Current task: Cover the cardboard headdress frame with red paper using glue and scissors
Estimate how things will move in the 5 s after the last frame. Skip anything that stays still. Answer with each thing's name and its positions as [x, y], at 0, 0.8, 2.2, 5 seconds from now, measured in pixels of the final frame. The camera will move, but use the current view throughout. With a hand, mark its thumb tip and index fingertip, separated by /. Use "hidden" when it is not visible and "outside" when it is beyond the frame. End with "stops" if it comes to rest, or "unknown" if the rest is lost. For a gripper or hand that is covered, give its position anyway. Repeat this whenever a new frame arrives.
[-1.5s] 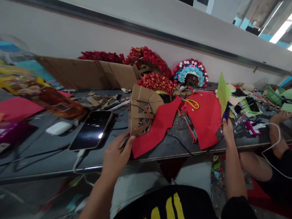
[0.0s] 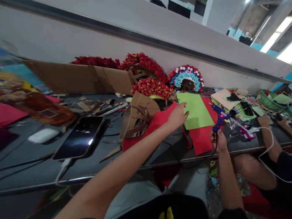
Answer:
blue hot glue gun: [220, 117] [210, 120] [193, 133] [215, 122]
left hand: [190, 112]/[190, 106] [170, 163]/[174, 161] [176, 137]/[177, 131] [90, 174]/[102, 165]
right hand: [219, 129]/[213, 127] [215, 133]/[208, 138] [199, 144]/[198, 137] [218, 128]/[212, 131]

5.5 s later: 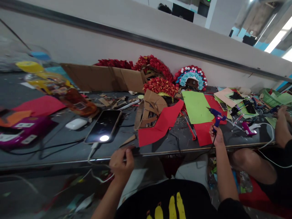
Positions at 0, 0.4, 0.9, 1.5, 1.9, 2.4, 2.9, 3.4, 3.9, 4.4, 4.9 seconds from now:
blue hot glue gun: [217, 117] [216, 116] [225, 119] [232, 119] [230, 119] [231, 120] [230, 119] [229, 120] stops
left hand: [129, 150]/[134, 148] [132, 149]/[136, 147] [134, 147]/[136, 147] stops
right hand: [213, 126]/[213, 125] [212, 128]/[213, 126] [225, 125]/[224, 125] [233, 123]/[234, 123] [232, 124]/[232, 123] [232, 125]/[232, 124] [232, 125]/[232, 124] [231, 126]/[230, 125] [231, 127]/[227, 128] stops

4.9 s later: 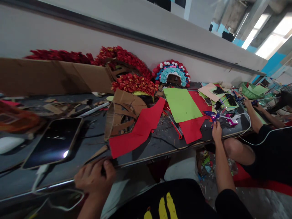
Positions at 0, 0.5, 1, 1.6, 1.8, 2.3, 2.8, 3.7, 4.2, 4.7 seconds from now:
cardboard headdress frame with red paper: [130, 119] [130, 119] [130, 119] [130, 119] [130, 119] [130, 119] [130, 119] [138, 117] [148, 118] [139, 112]
blue hot glue gun: [214, 116] [213, 116] [214, 116] [214, 116] [214, 116] [214, 116] [212, 113] [210, 112] [209, 114] [208, 115]
left hand: [108, 161]/[111, 158] [108, 161]/[112, 158] [108, 161]/[111, 158] [109, 161]/[111, 159] [109, 162]/[111, 160] [109, 161]/[110, 160] [99, 144]/[101, 139] [117, 136]/[117, 132] [122, 141]/[123, 136] [128, 130]/[128, 127]
right hand: [215, 122]/[213, 123] [215, 122]/[213, 123] [215, 122]/[213, 124] [216, 122]/[213, 123] [216, 122]/[213, 123] [216, 122]/[213, 124] [215, 118]/[211, 121] [211, 118]/[211, 118] stops

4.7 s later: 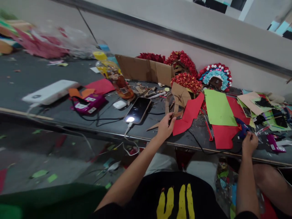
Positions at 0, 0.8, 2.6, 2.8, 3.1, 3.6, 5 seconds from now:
cardboard headdress frame with red paper: [184, 105] [177, 87] stops
white earbud case: [120, 105] [123, 102] [189, 127] [189, 127] [190, 126] [194, 123] [203, 127]
crumpled beige tissue: hidden hidden hidden hidden [167, 81] [190, 113] [196, 129]
left hand: [174, 117]/[174, 115] [128, 102]/[120, 100] [161, 82]/[161, 83] unknown
right hand: [250, 132]/[247, 132] [235, 139]/[235, 138] [189, 129]/[190, 125] [189, 129]/[190, 125] [192, 127]/[191, 122] [195, 128]/[199, 118] [203, 130]/[204, 118]

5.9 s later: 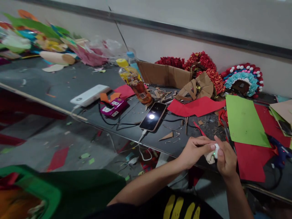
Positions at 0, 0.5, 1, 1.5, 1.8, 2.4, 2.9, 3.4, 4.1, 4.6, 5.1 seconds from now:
white earbud case: [216, 150] [220, 152] [218, 152] [214, 149] [213, 150] [208, 148] [205, 151] [208, 148] [193, 132] hidden hidden
crumpled beige tissue: [210, 156] [212, 155] [207, 150] [203, 158] [200, 159] [199, 159] [194, 158] hidden hidden hidden hidden
left hand: [218, 148]/[218, 146] [221, 155]/[222, 147] [215, 137]/[217, 138] [218, 147]/[219, 143] [214, 146]/[217, 142] [210, 147]/[212, 144] [204, 140]/[207, 146] [203, 153]/[210, 151] [190, 135]/[194, 135] [168, 93]/[167, 92] [179, 98]/[177, 99]
right hand: [218, 151]/[215, 136] [224, 154]/[218, 138] [226, 152]/[218, 138] [218, 151]/[218, 136] [218, 150]/[215, 136] [212, 148]/[207, 136] [210, 151]/[205, 138] [209, 152]/[208, 139] [208, 149]/[208, 135] [211, 151]/[208, 142] [222, 155]/[218, 151]

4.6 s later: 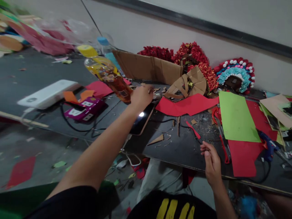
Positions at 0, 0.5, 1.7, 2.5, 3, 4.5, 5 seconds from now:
cardboard headdress frame with red paper: [188, 91] [189, 91] [210, 109] [204, 117] hidden [207, 119] [204, 119]
blue hot glue gun: [269, 146] [269, 146] [278, 141] [265, 139] [264, 139] [262, 142] [255, 142]
left hand: [156, 90]/[155, 89] [169, 96]/[167, 97] [184, 115]/[183, 114] [201, 140]/[205, 129] unknown
right hand: [206, 152]/[202, 143] [217, 156]/[213, 151] [272, 148]/[276, 146] [261, 146]/[263, 143] [261, 146]/[261, 144] [265, 148]/[270, 145] [193, 134]/[198, 132]

